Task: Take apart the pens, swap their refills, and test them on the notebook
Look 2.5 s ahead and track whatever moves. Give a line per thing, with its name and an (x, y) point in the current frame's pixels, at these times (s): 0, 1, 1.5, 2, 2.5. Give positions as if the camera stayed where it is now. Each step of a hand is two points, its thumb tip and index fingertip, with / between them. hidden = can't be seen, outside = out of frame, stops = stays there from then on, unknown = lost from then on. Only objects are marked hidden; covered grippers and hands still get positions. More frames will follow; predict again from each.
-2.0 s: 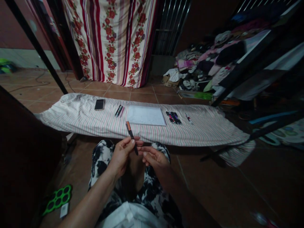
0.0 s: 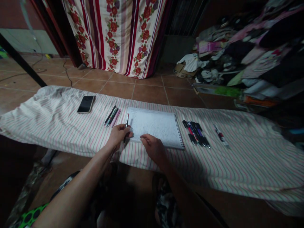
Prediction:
black pen with orange cap: (127, 125) (136, 126) stops
left hand: (133, 128)/(131, 129) (137, 125)/(138, 123) stops
right hand: (143, 139)/(139, 140) (140, 138)/(136, 142) (137, 142)/(135, 142) (139, 143)/(136, 148) (138, 144)/(137, 148)

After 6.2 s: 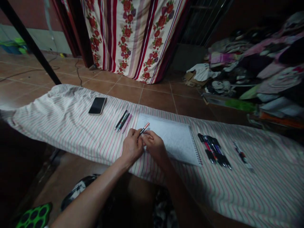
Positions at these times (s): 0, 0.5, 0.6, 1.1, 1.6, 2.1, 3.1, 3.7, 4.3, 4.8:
black pen with orange cap: (143, 130) (153, 132) (150, 131) (134, 128) (129, 129) (131, 128) (132, 129) (133, 128) (131, 125) (135, 128)
left hand: (140, 137)/(143, 130) (149, 138)/(150, 133) (147, 138)/(149, 132) (131, 133)/(133, 130) (126, 132)/(127, 129) (127, 131)/(127, 129) (129, 131)/(129, 132) (129, 131)/(130, 129) (131, 127)/(130, 127) (134, 126)/(134, 127)
right hand: (142, 135)/(141, 134) (150, 134)/(150, 137) (149, 135)/(146, 135) (145, 136)/(141, 134) (146, 137)/(141, 136) stops

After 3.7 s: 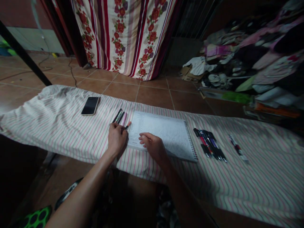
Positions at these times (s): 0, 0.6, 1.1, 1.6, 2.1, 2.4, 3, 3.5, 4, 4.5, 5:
black pen with orange cap: (126, 127) (124, 124) (128, 127) (133, 126) (135, 127) (139, 129) (137, 131) (132, 131) (129, 132) stops
pink pen: (124, 120) (124, 120) (124, 120) (124, 120) (124, 120) (124, 120) (124, 120) (124, 120) (120, 122) (124, 118) (151, 128)
left hand: (124, 130)/(124, 128) (124, 125)/(124, 126) (127, 125)/(128, 126) (134, 126)/(133, 126) (137, 127)/(133, 122) (140, 129)/(138, 126) (131, 129)/(133, 126) (121, 131)/(122, 128) (121, 132)/(121, 132) (121, 127)/(122, 127) (141, 137)/(142, 136)
right hand: (143, 137)/(139, 136) (143, 137)/(139, 135) (142, 136)/(138, 135) (138, 140)/(137, 138) (138, 142)/(136, 139) (138, 141)/(137, 141) (138, 140)/(137, 144) (132, 138)/(131, 142) (127, 137)/(128, 143) (131, 136)/(128, 136) (148, 129)/(148, 131)

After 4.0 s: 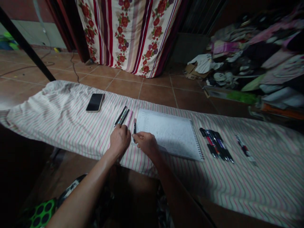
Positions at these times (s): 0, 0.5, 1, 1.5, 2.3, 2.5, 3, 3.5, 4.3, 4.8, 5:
pink pen: (130, 120) (134, 116) (160, 127) (165, 132) (173, 132) (172, 134) (171, 133) (168, 133) (162, 133) (160, 132) (159, 132)
left hand: (127, 130)/(126, 130) (127, 125)/(127, 124) (148, 135)/(149, 135) (160, 133)/(160, 133) (168, 132)/(164, 129) (168, 133)/(165, 128) (168, 134)/(166, 130) (164, 131)/(162, 130) (168, 134)/(165, 131) (168, 133)/(163, 129) (166, 133)/(162, 130)
right hand: (133, 135)/(133, 140) (137, 134)/(134, 134) (155, 127)/(154, 130) (164, 132)/(161, 129) (181, 133)/(179, 134) (182, 133)/(179, 133) (180, 132)/(178, 136) (180, 133)/(177, 134) (174, 133)/(171, 133) (172, 134)/(169, 130) (172, 132)/(168, 131)

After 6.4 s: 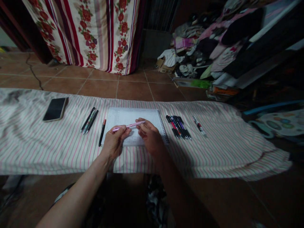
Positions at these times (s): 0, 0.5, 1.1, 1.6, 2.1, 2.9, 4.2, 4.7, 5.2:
pink pen: (129, 126) (130, 127) (130, 127) (133, 128) (136, 129) (138, 129) (139, 127) stops
left hand: (127, 126)/(125, 127) (128, 127)/(126, 128) (128, 127)/(125, 128) (131, 129)/(128, 130) (134, 134)/(133, 130) (135, 133)/(136, 132) (135, 131)/(136, 135) stops
right hand: (141, 123)/(140, 119) (139, 124)/(140, 120) (139, 123)/(143, 117) (140, 124)/(144, 119) (139, 124)/(141, 121) (139, 124)/(140, 128) (137, 125)/(140, 120) stops

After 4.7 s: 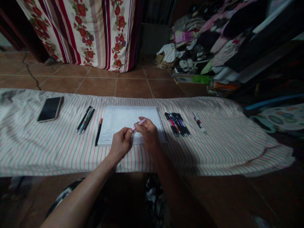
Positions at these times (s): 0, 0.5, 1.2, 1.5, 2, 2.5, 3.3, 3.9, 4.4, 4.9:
pink pen: (138, 125) (136, 124) (136, 124) (136, 125) (136, 124) (139, 123) (136, 124) (145, 121) (155, 120) (151, 126)
left hand: (132, 130)/(133, 135) (131, 130)/(132, 134) (131, 129)/(132, 134) (131, 130)/(132, 134) (130, 129)/(132, 134) (132, 130)/(133, 135) (130, 133)/(132, 130) (130, 133)/(130, 131) (129, 131)/(130, 129) (129, 130)/(130, 127)
right hand: (135, 123)/(139, 118) (134, 124)/(138, 119) (134, 125)/(138, 117) (133, 124)/(138, 118) (134, 123)/(141, 116) (140, 121)/(145, 114) (134, 125)/(136, 119) (143, 120)/(145, 117) (153, 121)/(155, 117) (145, 120)/(144, 122)

